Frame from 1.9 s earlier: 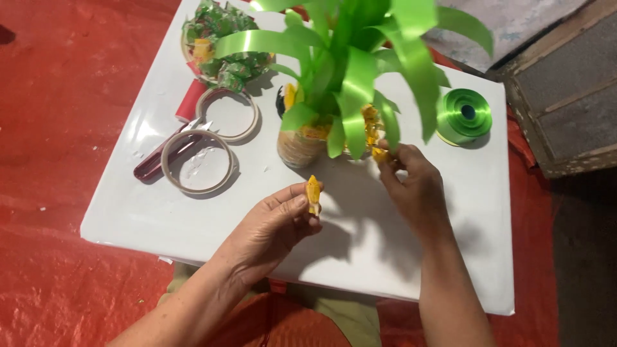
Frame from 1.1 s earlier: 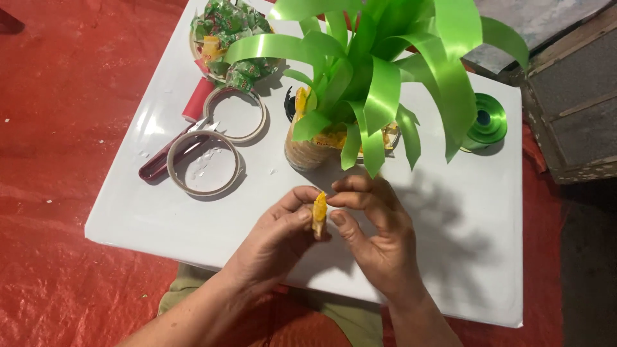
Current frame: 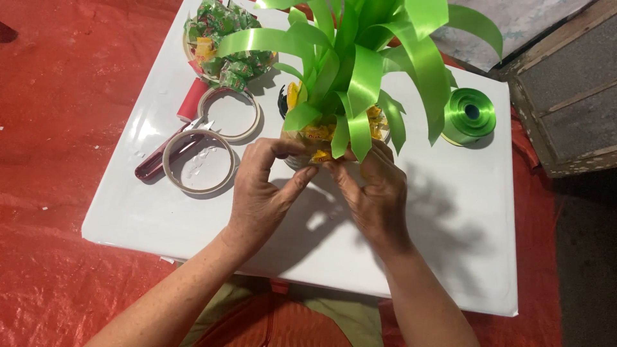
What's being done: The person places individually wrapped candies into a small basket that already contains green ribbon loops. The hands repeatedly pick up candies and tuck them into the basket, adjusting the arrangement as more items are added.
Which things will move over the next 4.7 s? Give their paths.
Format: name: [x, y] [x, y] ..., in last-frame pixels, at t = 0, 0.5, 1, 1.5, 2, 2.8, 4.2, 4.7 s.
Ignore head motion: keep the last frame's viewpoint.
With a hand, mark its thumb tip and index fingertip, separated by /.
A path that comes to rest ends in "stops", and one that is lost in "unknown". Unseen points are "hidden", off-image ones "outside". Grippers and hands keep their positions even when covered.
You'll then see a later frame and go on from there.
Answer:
yellow wrapped candy: [321, 156] [322, 150] [320, 150] [319, 146] [320, 146] [320, 149] [314, 167] [325, 155]
left hand: [317, 167]/[301, 149] [316, 157]/[284, 133] [322, 160]/[281, 89] [322, 155]/[296, 97] [322, 154]/[295, 98] [308, 156]/[291, 99] [312, 153]/[295, 93] [310, 155]/[292, 91]
right hand: [329, 160]/[332, 155] [330, 155]/[334, 141] [334, 153]/[335, 140] [339, 153]/[339, 150] [340, 155]/[341, 141] [319, 159]/[340, 136] [323, 178]/[319, 177] [347, 164]/[345, 159]

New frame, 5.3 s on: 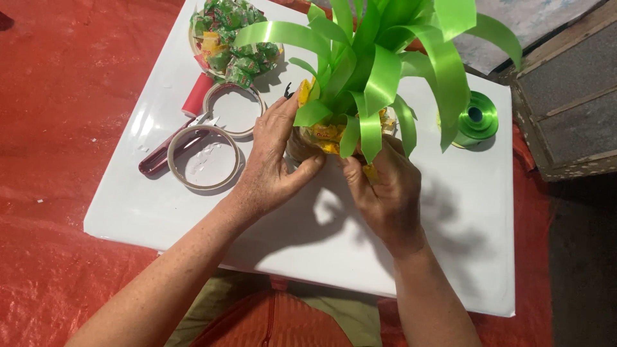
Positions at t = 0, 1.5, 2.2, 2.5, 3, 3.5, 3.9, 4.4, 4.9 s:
green ribbon plant with cylindrical tan base: [343, 86] [343, 88] [344, 87] [343, 85] [342, 87] [333, 84] [330, 84] [342, 87] [325, 82]
left hand: [325, 158]/[305, 90] [325, 149]/[302, 93] [325, 148]/[302, 90] [320, 149]/[302, 90] [311, 145]/[290, 77] [281, 105]/[281, 77] [297, 144]/[272, 93] [322, 157]/[296, 91] [298, 153]/[284, 92]
right hand: [348, 156]/[349, 153] [333, 147]/[340, 145] [340, 157]/[346, 159] [343, 159]/[345, 161] [356, 157]/[354, 161] [388, 156]/[386, 153] [381, 168]/[381, 160] [364, 180]/[374, 170] [367, 189]/[366, 178]

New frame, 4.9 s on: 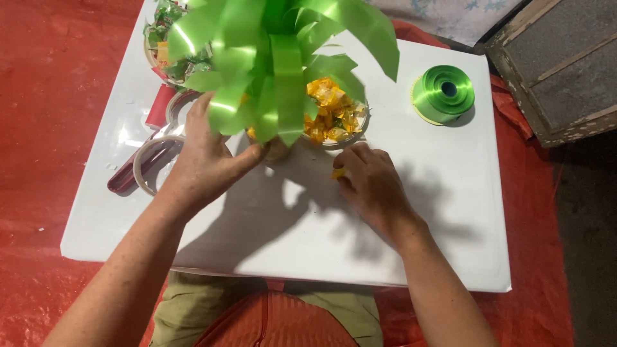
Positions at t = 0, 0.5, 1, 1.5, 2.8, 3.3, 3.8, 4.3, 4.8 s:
yellow wrapped candy: [339, 173] [334, 184] [284, 190] [277, 168] [276, 144] [277, 140] [276, 141] [277, 141] [281, 140]
left hand: [260, 153]/[237, 92] [272, 199]/[265, 175] [286, 193]/[275, 178] [260, 184]/[235, 162] [275, 155]/[232, 87] [265, 148]/[233, 87] [264, 142]/[232, 87] [269, 145]/[235, 91] [266, 147]/[241, 97]
right hand: [343, 180]/[340, 169] [326, 192]/[340, 198] [294, 206]/[302, 192] [290, 178]/[295, 169] [286, 147]/[287, 140] [283, 141]/[283, 131] [287, 141]/[292, 138] [283, 139]/[293, 130] [284, 143]/[298, 124]

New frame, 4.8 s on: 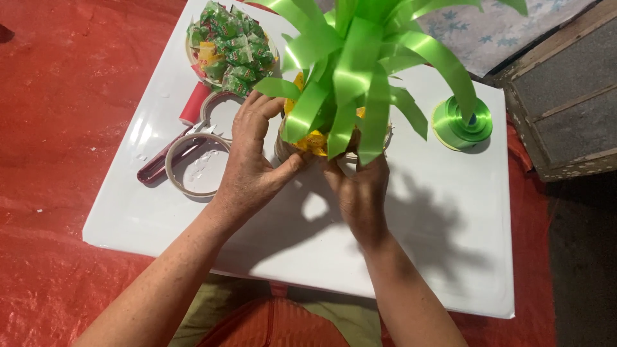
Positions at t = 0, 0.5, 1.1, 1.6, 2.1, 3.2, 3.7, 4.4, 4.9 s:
green ribbon plant with cylindrical tan base: [332, 92] [331, 88] [334, 89] [333, 88] [332, 88] [339, 77] stops
yellow wrapped candy: hidden hidden hidden hidden hidden hidden [378, 143] [384, 170] [365, 165]
left hand: [307, 153]/[287, 103] [305, 149]/[288, 104] [301, 152]/[288, 98] [301, 152]/[288, 99] [303, 149]/[287, 99] [279, 169]/[261, 126] [320, 214]/[330, 193] [380, 185]/[370, 174] [357, 174]/[352, 179]
right hand: [319, 151]/[335, 134] [328, 146]/[343, 121] [332, 141]/[347, 138] [325, 142]/[336, 128] [320, 144]/[335, 134] [374, 143]/[382, 140] [379, 142]/[398, 150] [390, 160]/[389, 160] [374, 174]/[370, 164]

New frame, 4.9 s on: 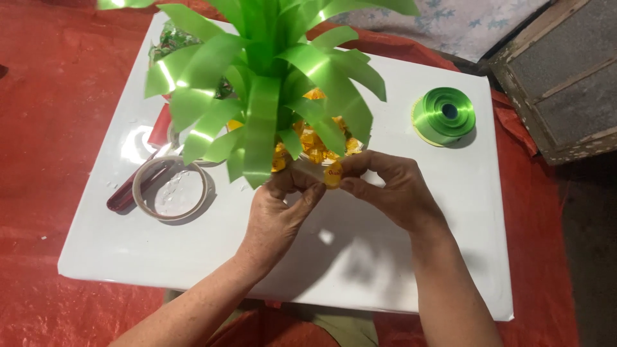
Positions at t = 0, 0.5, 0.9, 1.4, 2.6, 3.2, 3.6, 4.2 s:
green ribbon plant with cylindrical tan base: [267, 95] [267, 95] [264, 97] [259, 96] stops
yellow wrapped candy: [333, 174] [350, 164] [330, 167] [292, 173] [285, 165] [281, 162] [277, 161] hidden
left hand: [324, 184]/[321, 190] [291, 211]/[273, 201] [285, 178]/[235, 130] [276, 173]/[238, 118] [260, 172]/[246, 125] [258, 171]/[245, 125] [260, 172]/[243, 123] [281, 166]/[246, 117]
right hand: [343, 183]/[338, 173] [353, 174]/[355, 158] [335, 175]/[336, 163] [299, 177]/[294, 168] [288, 168]/[291, 163] [286, 167]/[289, 162] [288, 163]/[293, 160] [289, 160]/[288, 159]

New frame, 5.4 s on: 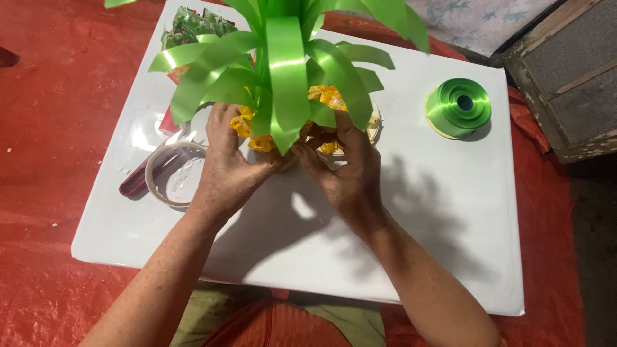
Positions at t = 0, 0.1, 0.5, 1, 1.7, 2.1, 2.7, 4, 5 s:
green ribbon plant with cylindrical tan base: [278, 84] [278, 84] [283, 83] [283, 74] [289, 78] [291, 78] [291, 79] [284, 75] [284, 75]
left hand: [294, 153]/[262, 99] [293, 153]/[261, 98] [265, 160]/[270, 110] [270, 149]/[268, 104] [288, 159]/[282, 113] [248, 135]/[259, 82] [270, 198]/[257, 158] [252, 155]/[219, 131] [269, 162]/[231, 147]
right hand: [297, 149]/[319, 120] [296, 149]/[322, 119] [307, 157]/[327, 132] [276, 148]/[302, 104] [271, 145]/[298, 119] [278, 152]/[309, 113] [317, 152]/[308, 142] [383, 126]/[378, 117] [280, 171]/[301, 157]

